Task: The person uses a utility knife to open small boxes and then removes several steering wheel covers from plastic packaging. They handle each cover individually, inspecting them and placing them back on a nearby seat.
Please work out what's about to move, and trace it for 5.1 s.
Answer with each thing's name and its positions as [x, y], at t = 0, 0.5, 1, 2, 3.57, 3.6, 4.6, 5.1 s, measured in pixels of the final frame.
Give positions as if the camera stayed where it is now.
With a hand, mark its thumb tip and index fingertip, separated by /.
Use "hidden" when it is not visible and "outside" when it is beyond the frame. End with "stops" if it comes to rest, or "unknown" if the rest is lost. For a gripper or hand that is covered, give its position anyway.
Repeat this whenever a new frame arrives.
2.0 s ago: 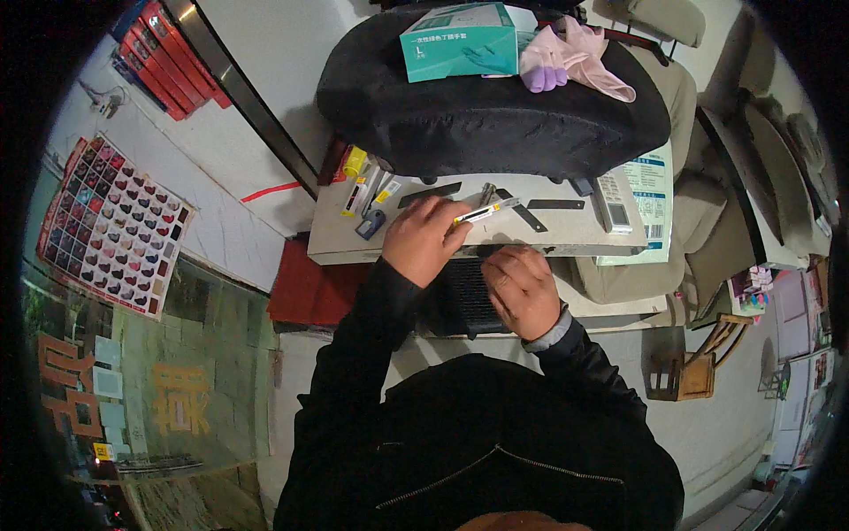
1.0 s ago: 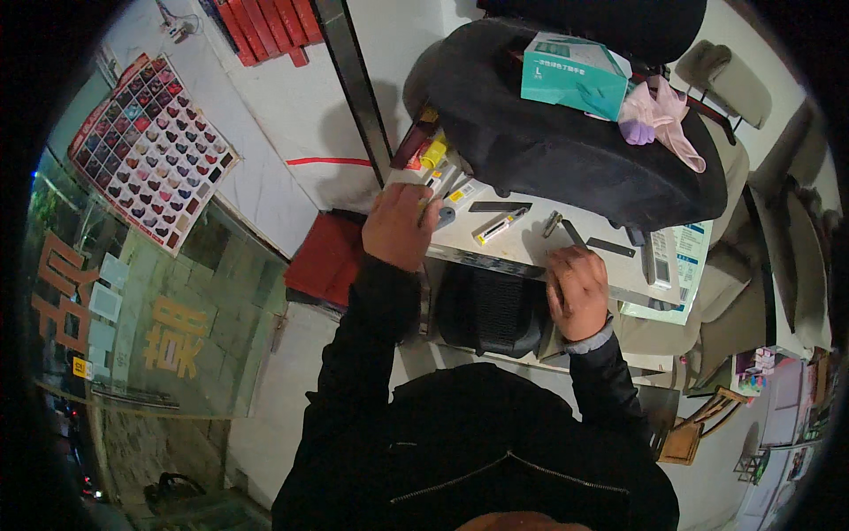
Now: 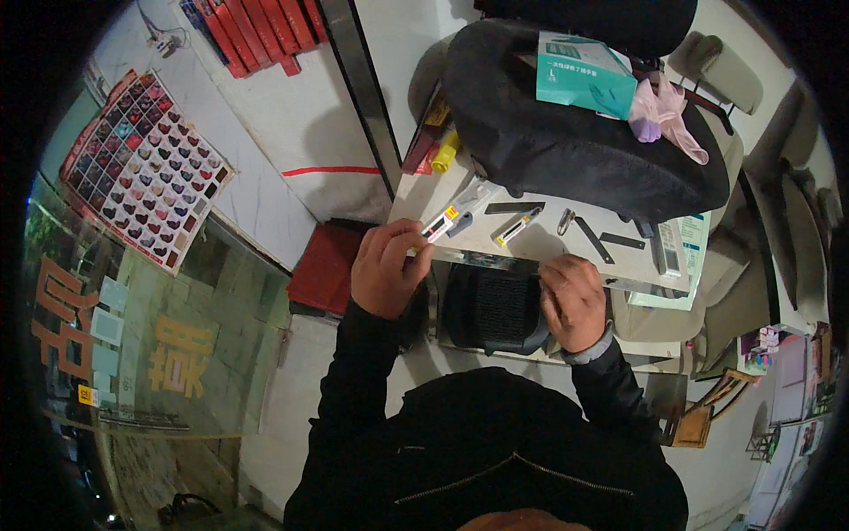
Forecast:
white and yellow blade case with black stripe: [447, 218] [535, 274] [567, 292] [572, 294] [545, 300] [545, 300] [518, 288] [514, 273]
translucent blade case with barcode label: [483, 194] [483, 194] [483, 194] hidden [479, 197] [479, 198] [426, 207] [425, 206]
left hand: [426, 248]/[418, 240] [500, 301]/[499, 291] [513, 277]/[513, 263] [504, 215]/[496, 203] [470, 217]/[456, 201] [470, 217]/[456, 201] [418, 233]/[397, 221] [506, 302]/[497, 276]
right hand: [548, 292]/[546, 271] [535, 298]/[529, 286] [565, 292]/[558, 289] [569, 294]/[560, 298] [549, 298]/[545, 301] [549, 298]/[544, 301] [524, 285]/[515, 285] [519, 275]/[510, 276]

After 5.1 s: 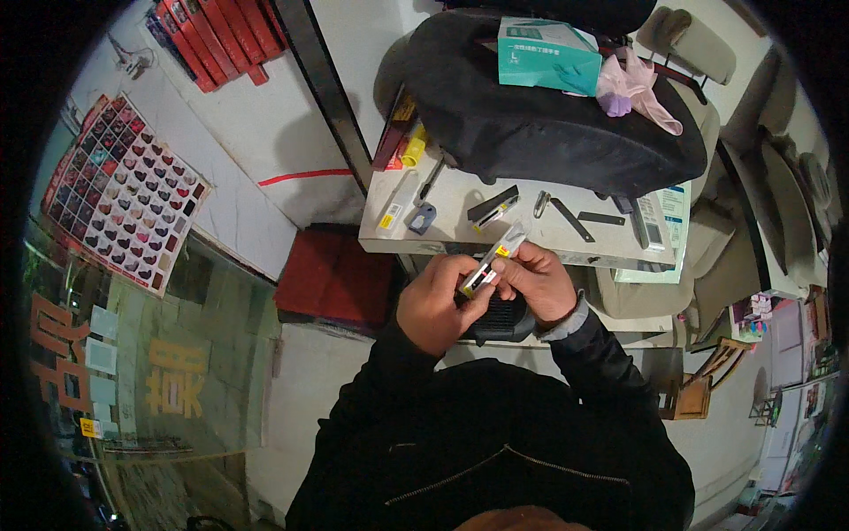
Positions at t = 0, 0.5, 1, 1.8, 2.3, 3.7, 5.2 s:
slim white and yellow blade case: [495, 212] [495, 212] [504, 210] [519, 205] [522, 212] stops
white and yellow blade case with black stripe: [492, 260] [440, 224] [462, 205] [494, 204] stops
translucent blade case with barcode label: [397, 204] [397, 204] [397, 204] [397, 204] [397, 204] [403, 199] [434, 277]
gray-blue plastic case cap: [422, 218] [422, 218] [422, 218] [422, 218] hidden [508, 273] [488, 257]
left hand: [488, 290]/[476, 264] [438, 249]/[420, 232] [452, 222]/[441, 211] [488, 221]/[479, 207] [473, 227]/[458, 209] [410, 226]/[391, 208] [410, 303]/[408, 283]
right hand: [498, 262]/[489, 263] [498, 261]/[492, 239] [484, 249]/[470, 232] [514, 247]/[502, 232] [561, 243]/[559, 229] [509, 294]/[512, 261] [494, 275]/[488, 249]

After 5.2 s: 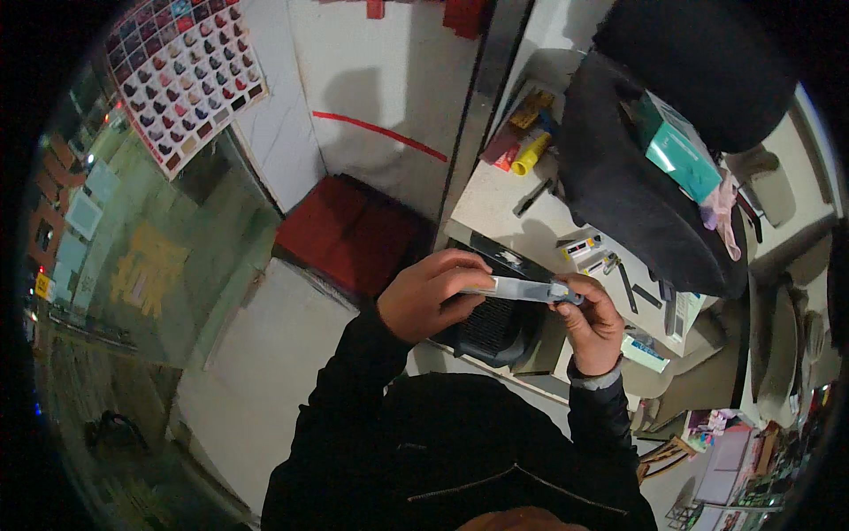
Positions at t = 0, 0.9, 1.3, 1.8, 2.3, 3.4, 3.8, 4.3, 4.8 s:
translucent blade case with barcode label: [511, 288] [489, 275] [499, 275] [506, 278] [517, 286] [534, 297] [545, 310] [550, 344] [536, 328]
gray-blue plastic case cap: [565, 292] [536, 285] [551, 286] [564, 297] [568, 308] [559, 317] [570, 327] [560, 323] [551, 320]
left hand: [476, 304]/[488, 285] [463, 285]/[469, 267] [473, 284]/[476, 266] [478, 289]/[487, 260] [485, 280]/[495, 263] [509, 276]/[507, 276] [525, 294]/[524, 293] [545, 354]/[542, 349] [541, 335]/[541, 327]
right hand: [559, 309]/[567, 285] [537, 306]/[543, 283] [542, 308]/[555, 285] [552, 314]/[566, 288] [570, 311]/[572, 293] [576, 329]/[579, 308] [593, 334]/[592, 318] [568, 356]/[571, 334] [658, 291]/[662, 285]

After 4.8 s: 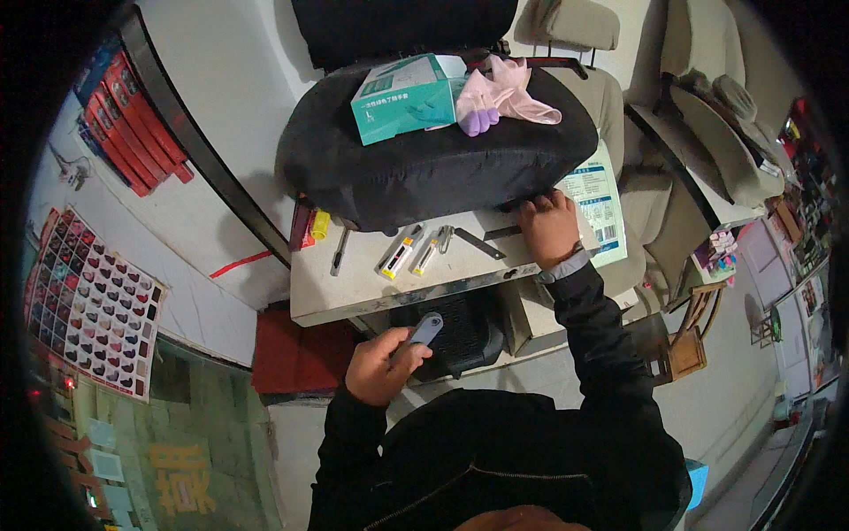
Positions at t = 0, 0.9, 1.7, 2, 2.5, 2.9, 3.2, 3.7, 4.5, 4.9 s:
translucent blade case with barcode label: [410, 346] [411, 346] [434, 328] [434, 329] [418, 326] [415, 346] [423, 343] [436, 345] [446, 351] [459, 341]
gray-blue plastic case cap: [428, 327] [428, 327] [418, 282] [418, 280] [381, 310] [378, 337] [386, 327] [411, 335] [424, 341] [435, 326]
gray-capped blade case with yellow label: [532, 208] [535, 205] [445, 294] [440, 295] [419, 306] [421, 333] hidden hidden hidden [434, 350]
left hand: [420, 348]/[421, 340] [422, 350]/[422, 346] [427, 309]/[420, 282] [428, 310]/[419, 281] [393, 319]/[400, 293] [382, 334]/[409, 322] [384, 317]/[403, 305] [386, 304]/[422, 300] [392, 315]/[439, 303] [343, 263]/[325, 250]
right hand: [526, 212]/[527, 204] [526, 224]/[530, 218] [454, 326]/[450, 308] [442, 335]/[445, 311] [428, 347]/[430, 326] [429, 363]/[429, 344] [419, 364]/[424, 329] [428, 365]/[417, 331] [436, 367]/[427, 338] [444, 361]/[439, 338]

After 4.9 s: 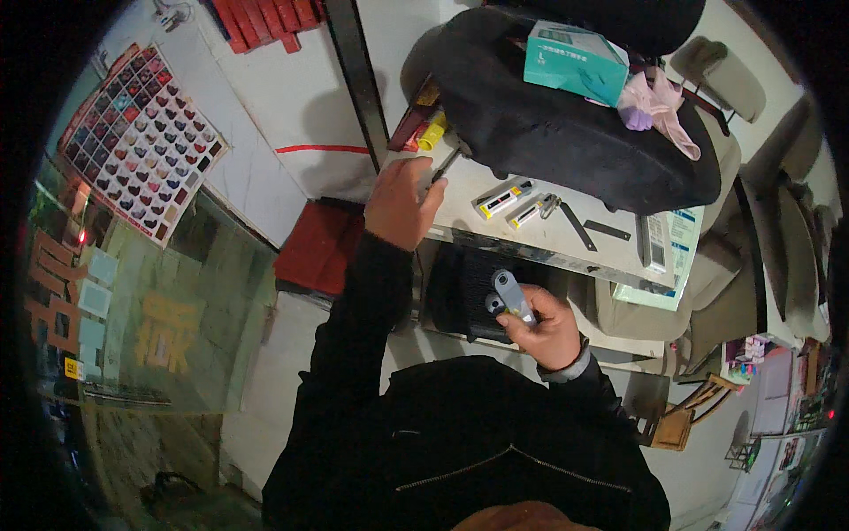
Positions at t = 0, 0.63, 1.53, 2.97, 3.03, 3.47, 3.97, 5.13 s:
translucent blade case with barcode label: [523, 309] [516, 313] [512, 309] [555, 311] [554, 312] [554, 305] [575, 303] [417, 405]
gray-blue plastic case cap: [507, 284] [500, 287] [494, 286] [543, 289] [540, 289] [541, 282] [566, 281] [379, 336]
gray-capped blade case with yellow label: [496, 307] [492, 310] [487, 308] [535, 308] [533, 308] [532, 301] hidden hidden
left hand: [441, 183]/[428, 161] [448, 167]/[436, 159] [450, 88]/[433, 72] [581, 72]/[549, 34] [579, 77]/[551, 39] [557, 71]/[555, 42] [555, 286]/[565, 266] [376, 347]/[400, 328]
right hand: [500, 321]/[505, 297] [495, 323]/[498, 301] [491, 324]/[495, 302] [537, 325]/[542, 302] [536, 324]/[540, 302] [537, 317]/[539, 293] [557, 317]/[554, 300] [405, 366]/[385, 344]

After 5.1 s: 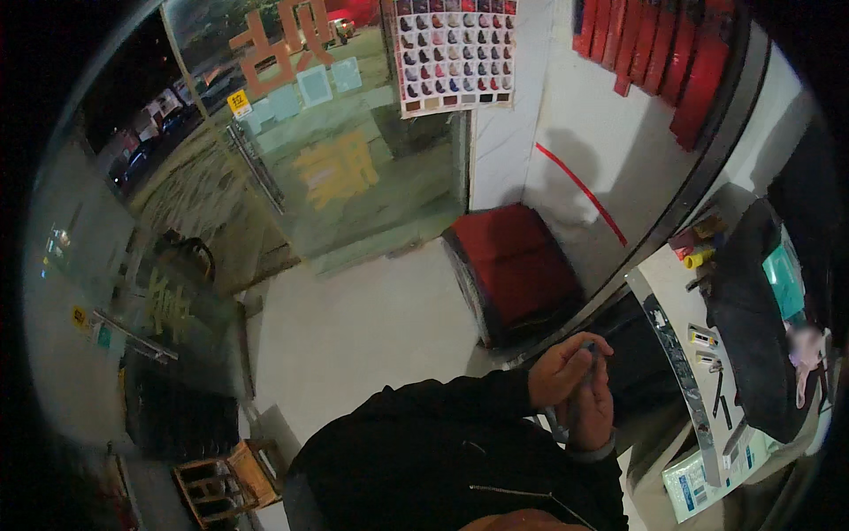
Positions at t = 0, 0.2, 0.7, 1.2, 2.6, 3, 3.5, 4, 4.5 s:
translucent blade case with barcode label: [562, 414] [554, 419] [572, 430] hidden [648, 426] [655, 464] [613, 509] outside outside
gray-blue plastic case cap: [590, 348] [579, 344] hidden hidden [661, 397] [671, 443] [639, 496] outside outside
gray-capped blade case with yellow label: hidden hidden hidden hidden hidden [654, 455] [636, 488] hidden hidden
left hand: [589, 352]/[607, 355] [578, 347]/[591, 351] [590, 348]/[601, 356] [603, 349]/[611, 359] [664, 390]/[663, 399] [683, 434]/[678, 440] [657, 488]/[647, 495] [650, 528]/outside outside
right hand: [588, 382]/[580, 356] [574, 373]/[572, 343] [588, 383]/[592, 347] [595, 391]/[596, 366] [638, 431]/[644, 418] [643, 459]/[644, 450] [629, 484]/[625, 482] [636, 527]/[653, 512] outside

